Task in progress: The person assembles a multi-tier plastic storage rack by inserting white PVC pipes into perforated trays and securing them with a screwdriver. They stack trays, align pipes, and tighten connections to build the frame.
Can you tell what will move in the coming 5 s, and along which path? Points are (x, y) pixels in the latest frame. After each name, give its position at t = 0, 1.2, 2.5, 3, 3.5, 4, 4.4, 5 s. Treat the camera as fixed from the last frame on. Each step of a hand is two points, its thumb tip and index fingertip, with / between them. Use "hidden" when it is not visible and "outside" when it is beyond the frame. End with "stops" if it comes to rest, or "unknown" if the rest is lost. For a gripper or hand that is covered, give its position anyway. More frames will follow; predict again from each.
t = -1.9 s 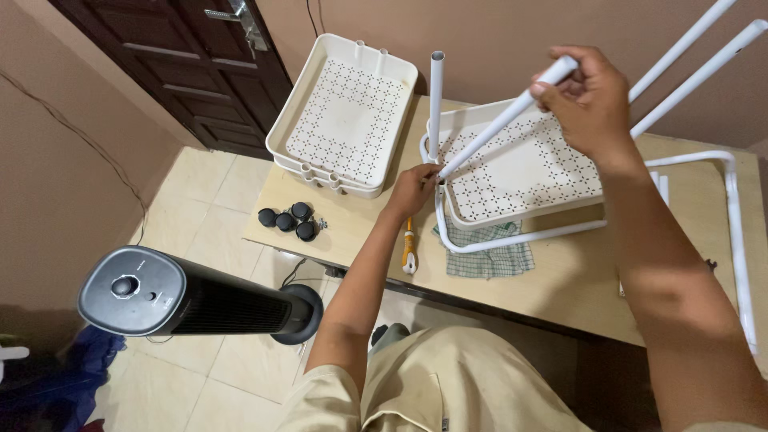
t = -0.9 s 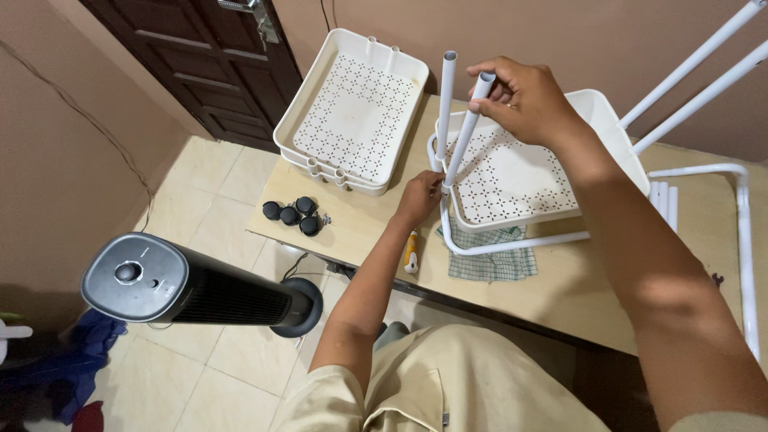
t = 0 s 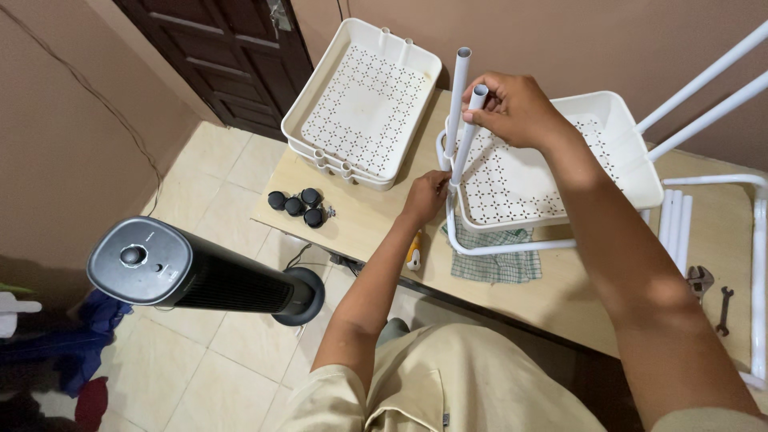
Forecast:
white pipe: (467, 139) (469, 138) (477, 131) (477, 140) (476, 137) (475, 133) (476, 127) (478, 142)
left hand: (446, 187)/(450, 173) (462, 207)/(452, 197) (491, 215)/(467, 199) (487, 220)/(463, 205) (487, 219)/(463, 205) (489, 215)/(464, 202) (494, 211)/(468, 197) (352, 227)/(339, 228)
right hand: (466, 115)/(468, 100) (466, 112)/(467, 101) (469, 95)/(496, 107) (485, 88)/(501, 116) (482, 88)/(502, 119) (478, 81)/(497, 112) (472, 85)/(499, 102) (471, 106)/(495, 124)

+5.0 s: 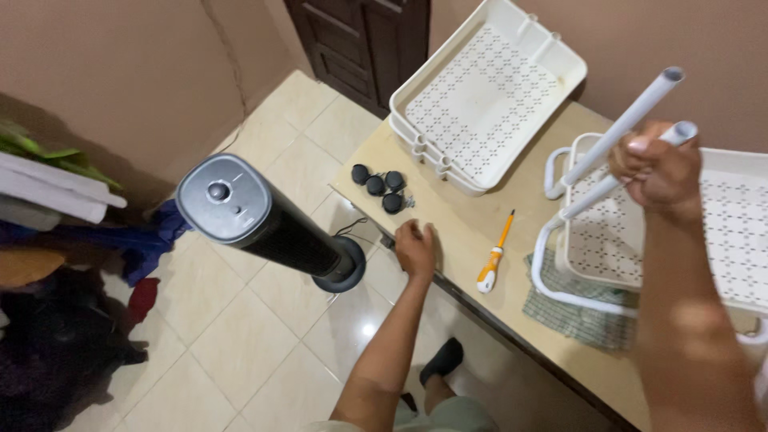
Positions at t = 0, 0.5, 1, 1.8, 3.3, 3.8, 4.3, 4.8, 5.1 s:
white pipe: (614, 180) (600, 186) stops
orange and white screwdriver: (497, 252) (497, 252) (497, 252) (500, 299) (537, 300) (539, 290) stops
left hand: (427, 224)/(414, 221) (417, 209)/(411, 208) (421, 215)/(419, 216) (491, 236)/(498, 237) (537, 244)/(541, 248) (542, 236)/(543, 240) (543, 235)/(544, 241) (540, 244)/(543, 248) (545, 259)/(546, 257)
right hand: (637, 142)/(655, 169) (622, 152)/(634, 175) (539, 244)/(545, 245) (497, 324)/(506, 310) (539, 327)/(535, 315) (535, 308)/(533, 299) (535, 308)/(533, 300) (549, 309)/(532, 295) (549, 307)/(533, 295)

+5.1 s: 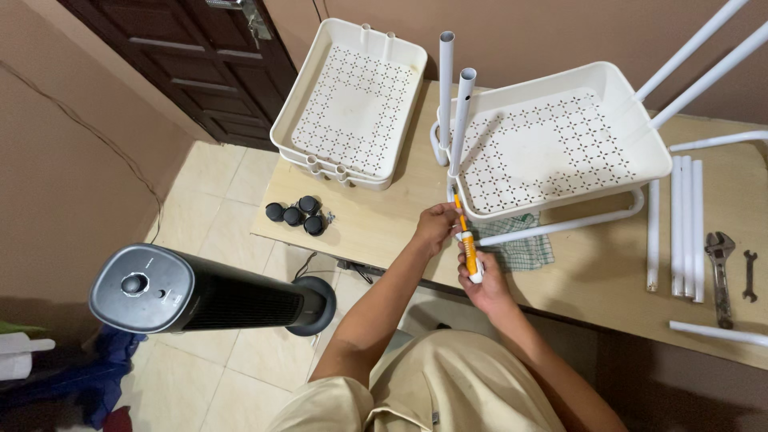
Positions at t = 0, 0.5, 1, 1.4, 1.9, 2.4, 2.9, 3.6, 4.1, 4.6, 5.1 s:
left hand: (460, 210)/(461, 208) (461, 211)/(457, 210) (459, 218)/(463, 220) (465, 220)/(464, 220) (454, 208)/(454, 211) (497, 93)/(413, 54) (466, 79)/(424, 34) (463, 86)/(424, 31) (471, 96)/(431, 27) (476, 99)/(434, 28) (477, 101)/(435, 31)
right hand: (478, 251)/(462, 247) (470, 261)/(465, 260) (466, 258)/(463, 262) (483, 248)/(467, 257) (470, 253)/(456, 264) (466, 261)/(458, 270) (467, 260)/(457, 269) (464, 259)/(463, 273) (464, 258)/(464, 273) (463, 259)/(472, 261) (481, 251)/(464, 260)

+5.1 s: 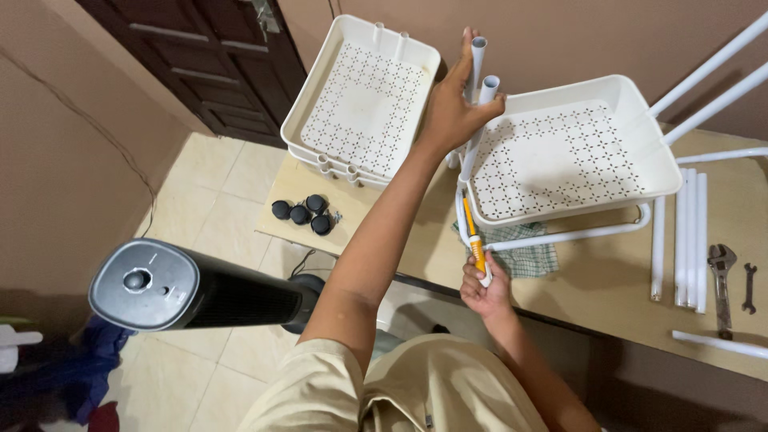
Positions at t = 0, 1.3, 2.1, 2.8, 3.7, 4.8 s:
right hand: (489, 251)/(471, 260) (469, 253)/(464, 258) (460, 254)/(468, 258) (473, 249)/(458, 251) (461, 252)/(465, 251) (470, 244)/(471, 251)

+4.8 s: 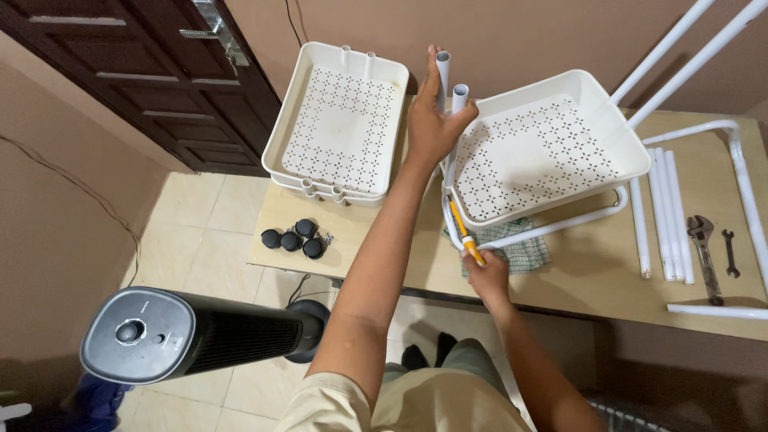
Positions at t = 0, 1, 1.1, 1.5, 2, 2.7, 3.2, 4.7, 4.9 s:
orange and white screwdriver: (467, 239) (463, 264) (470, 277) (512, 295) (501, 273) (507, 271) (527, 267) (519, 258) (519, 258)
left hand: (472, 105)/(430, 45) (476, 107)/(431, 47) (475, 106)/(430, 47) (484, 100)/(429, 57) (467, 100)/(434, 64) (419, 174)/(378, 160) (392, 198)/(357, 191) (351, 176)/(351, 190) (351, 170)/(352, 184)
right hand: (467, 253)/(469, 259) (473, 271)/(467, 286) (477, 284)/(474, 298) (517, 309)/(522, 306) (509, 282)/(510, 269) (514, 279)/(514, 263) (532, 279)/(531, 265) (557, 272)/(566, 257) (553, 271)/(563, 257)

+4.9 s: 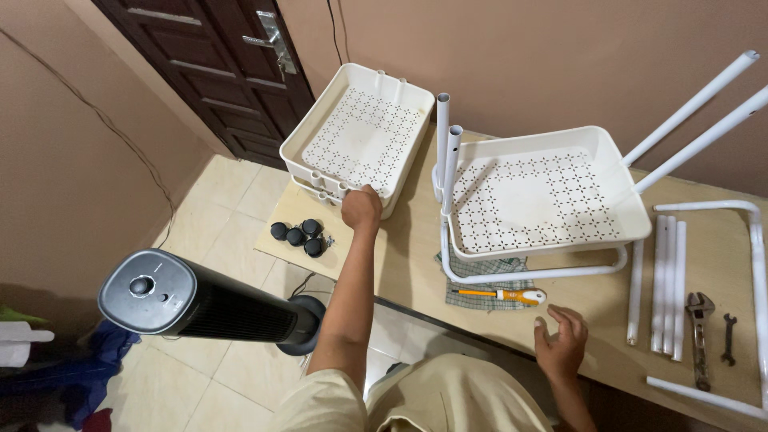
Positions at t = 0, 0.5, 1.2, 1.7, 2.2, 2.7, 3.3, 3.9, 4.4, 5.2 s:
white perforated plastic tray: (358, 132) (353, 128) (340, 30) (539, 30) (613, 59) (613, 69) (618, 77) (601, 89) (595, 103) (600, 105)
left hand: (364, 187)/(363, 200) (354, 176)/(352, 185) (286, 143)/(298, 139) (398, 133)/(412, 135) (430, 147)/(434, 149) (410, 144)/(404, 121) (444, 123)/(451, 103) (445, 98)/(455, 107) (459, 90)/(457, 110) (460, 94)/(462, 103)
right hand: (538, 320)/(549, 309) (538, 319)/(548, 308) (589, 236)/(587, 230) (765, 72)/(702, 72) (736, 125)/(710, 93) (713, 151)/(699, 107) (694, 171)/(684, 131) (699, 145)/(680, 129) (729, 145)/(698, 143) (744, 147)/(703, 149)

